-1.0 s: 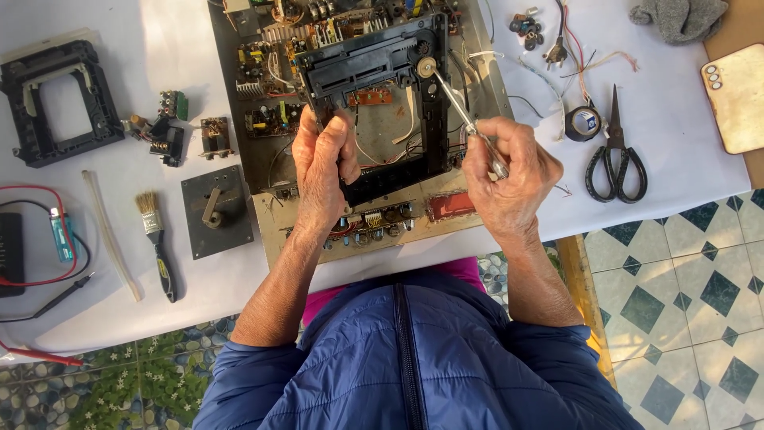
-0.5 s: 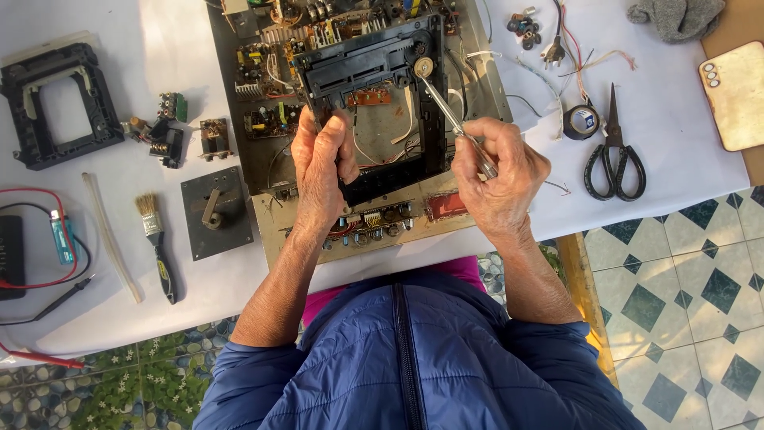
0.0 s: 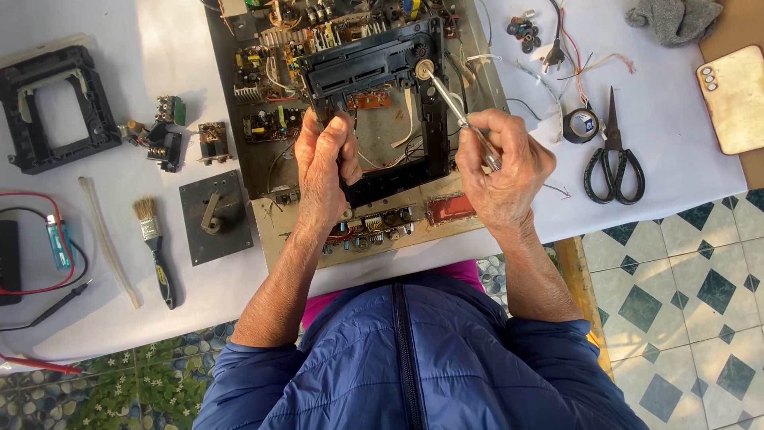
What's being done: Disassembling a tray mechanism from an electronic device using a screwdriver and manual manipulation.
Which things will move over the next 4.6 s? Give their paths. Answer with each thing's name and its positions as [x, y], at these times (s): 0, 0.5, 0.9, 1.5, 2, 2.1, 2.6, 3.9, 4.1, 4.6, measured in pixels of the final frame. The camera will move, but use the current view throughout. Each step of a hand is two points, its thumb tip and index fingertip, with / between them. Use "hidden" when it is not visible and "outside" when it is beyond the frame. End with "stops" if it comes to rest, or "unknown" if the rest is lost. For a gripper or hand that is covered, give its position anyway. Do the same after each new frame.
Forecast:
clear-handled screwdriver: [464, 121] [466, 119] [460, 127] [464, 128] [465, 129] [465, 131] [474, 137] [479, 138] [471, 142] [468, 144]
right hand: [469, 126]/[471, 122] [473, 126]/[474, 120] [466, 132]/[467, 128] [470, 132]/[471, 128] [474, 138]/[475, 135] [475, 139]/[477, 136] [482, 143]/[484, 140] [486, 145]/[487, 141] [480, 150]/[483, 147] [477, 152]/[478, 149]

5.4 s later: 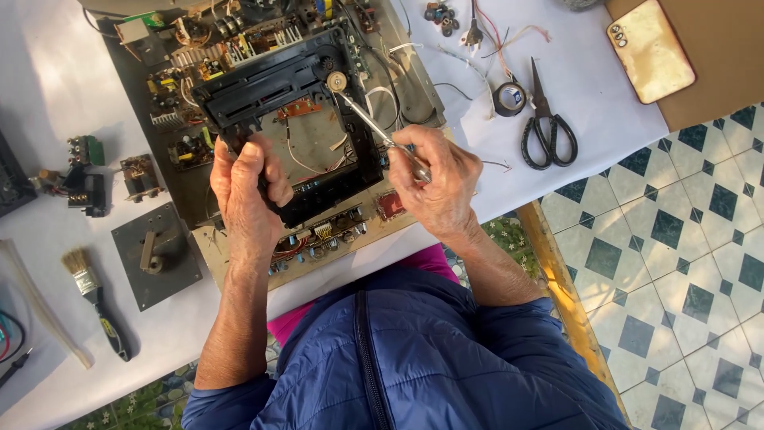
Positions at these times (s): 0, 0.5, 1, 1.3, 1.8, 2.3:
black plastic tray frame with gear: [285, 102] [283, 103] [276, 98] [277, 98] [268, 99] [276, 99]
left hand: [253, 145]/[263, 146] [252, 147]/[261, 146] [246, 142]/[257, 143] [247, 142]/[256, 143] [237, 148]/[251, 146] [247, 148]/[257, 154]
right hand: [397, 142]/[396, 136] [391, 136]/[391, 128] [389, 133]/[391, 122] [390, 129]/[393, 117] [395, 140]/[397, 129] [401, 135]/[404, 130]

